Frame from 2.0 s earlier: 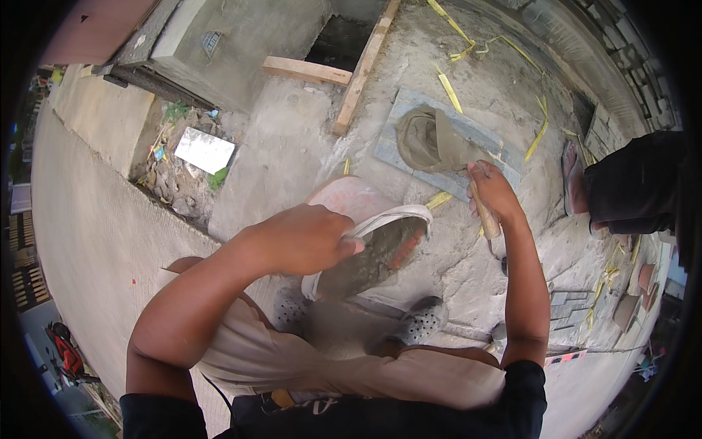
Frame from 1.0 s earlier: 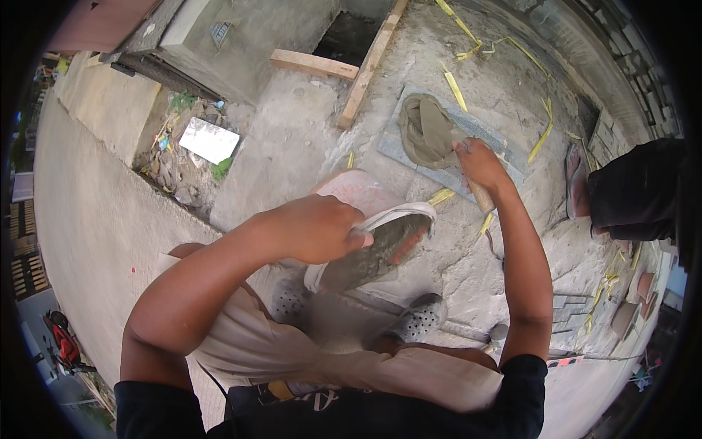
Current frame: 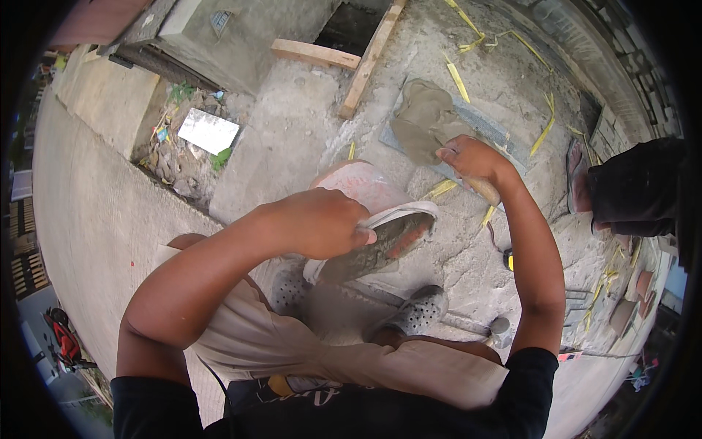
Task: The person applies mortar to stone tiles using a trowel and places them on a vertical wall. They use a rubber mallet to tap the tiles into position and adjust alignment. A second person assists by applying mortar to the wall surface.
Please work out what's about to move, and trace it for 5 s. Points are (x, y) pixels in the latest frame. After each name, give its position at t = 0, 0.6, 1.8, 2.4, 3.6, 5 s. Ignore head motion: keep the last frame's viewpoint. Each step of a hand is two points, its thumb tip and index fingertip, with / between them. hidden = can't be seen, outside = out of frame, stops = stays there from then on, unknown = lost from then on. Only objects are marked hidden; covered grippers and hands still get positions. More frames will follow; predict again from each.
steel trowel with wooden handle: (429, 147) (479, 146) (455, 166) (495, 170) (505, 197) (394, 219)
white-rimmed pink mortar bucket: (365, 228) (376, 227) (373, 222) (379, 226) (378, 223) (389, 217)
left hand: (369, 239)/(349, 234) (362, 235)/(342, 228) (355, 213)/(332, 206) (347, 207)/(314, 204) (343, 198)/(307, 200) (381, 195)/(351, 204)
right hand: (438, 152)/(447, 160) (487, 152)/(490, 158) (463, 184)/(469, 185) (506, 185)/(506, 191) (518, 204)/(522, 208) (410, 239)/(412, 233)

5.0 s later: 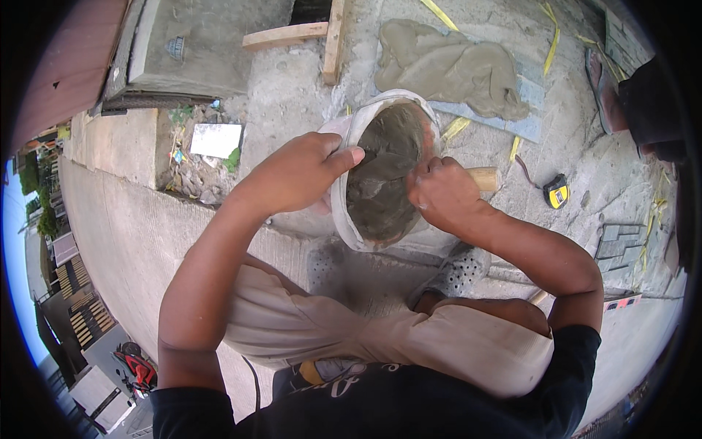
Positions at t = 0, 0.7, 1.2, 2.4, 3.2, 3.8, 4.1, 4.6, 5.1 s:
steel trowel with wooden handle: (404, 173) (419, 175) (542, 116) (542, 128) (540, 111) (544, 145) (511, 143) (528, 150) (549, 131)
white-rimmed pink mortar bucket: (383, 172) (381, 159) (385, 157) stops
left hand: (362, 151)/(342, 169) (337, 133)/(321, 155) (332, 130)/(313, 155) (328, 126)/(314, 150) (335, 126)/(319, 151) (330, 126)/(312, 152) (335, 126)/(317, 152) (326, 130)/(308, 155) (326, 126)/(309, 151)
right hand: (427, 191)/(427, 184) (460, 200)/(462, 194) (553, 152)/(561, 146) (562, 136)/(562, 149) (563, 119)/(564, 132) (555, 158)/(558, 165) (532, 152)/(537, 159) (545, 165)/(551, 172) (563, 153)/(569, 156)

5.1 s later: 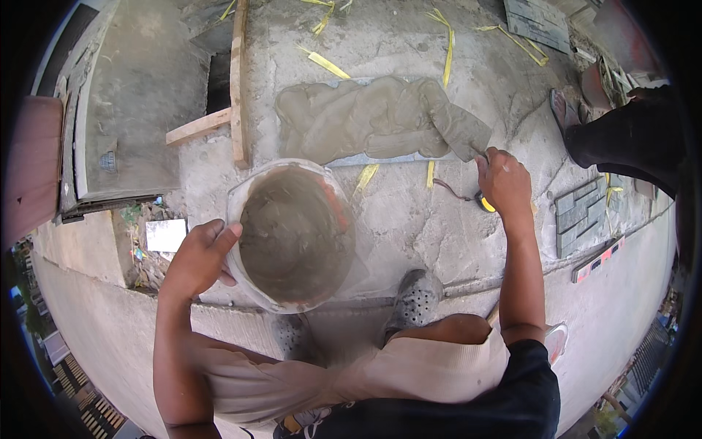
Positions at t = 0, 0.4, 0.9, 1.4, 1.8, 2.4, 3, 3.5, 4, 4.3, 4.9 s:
steel trowel with wooden handle: (469, 137) (464, 112) (466, 176) (370, 233) (413, 232) (563, 143) (563, 143) (563, 143) (563, 143) hidden hidden
white-rimmed pink mortar bucket: (293, 235) (294, 235) (287, 249) (304, 250) (409, 232) (545, 156) (545, 156) (545, 156) (545, 156) hidden hidden
gray stacked-stone tile panel: (364, 121) (364, 121) (364, 121) (364, 121) (364, 121) (364, 121) (366, 125) (370, 143) outside hidden hidden
left hand: (237, 223)/(234, 245) (238, 226)/(232, 248) (241, 253)/(232, 265) (274, 246)/(270, 259) (389, 202)/(382, 223) (493, 145)/(488, 162) (269, 143)/(280, 151) (258, 161)/(277, 166) (115, 397)/(156, 396) unknown
right hand: (479, 160)/(489, 159) (474, 116)/(481, 124) (475, 191)/(477, 201) (406, 256)/(406, 237) (455, 262)/(456, 234) (479, 201)/(471, 199) (463, 143)/(455, 148) (482, 150)/(467, 152) unknown

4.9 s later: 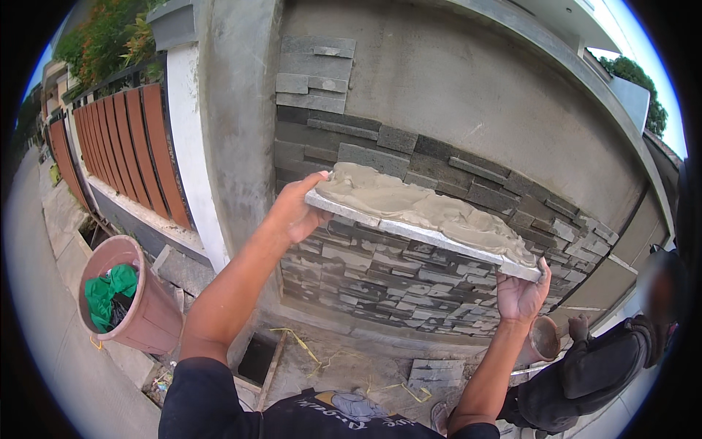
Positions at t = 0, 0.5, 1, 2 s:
gray stacked-stone tile panel: (426, 218) (438, 109) (432, 109) (431, 96)
left hand: (325, 172)/(336, 178) (340, 78)/(346, 86) (337, 80)/(350, 96) (415, 118)/(378, 87)
right hand: (547, 261)/(527, 245) (544, 128)/(517, 132) (532, 120)/(508, 131) (511, 101)/(508, 125)

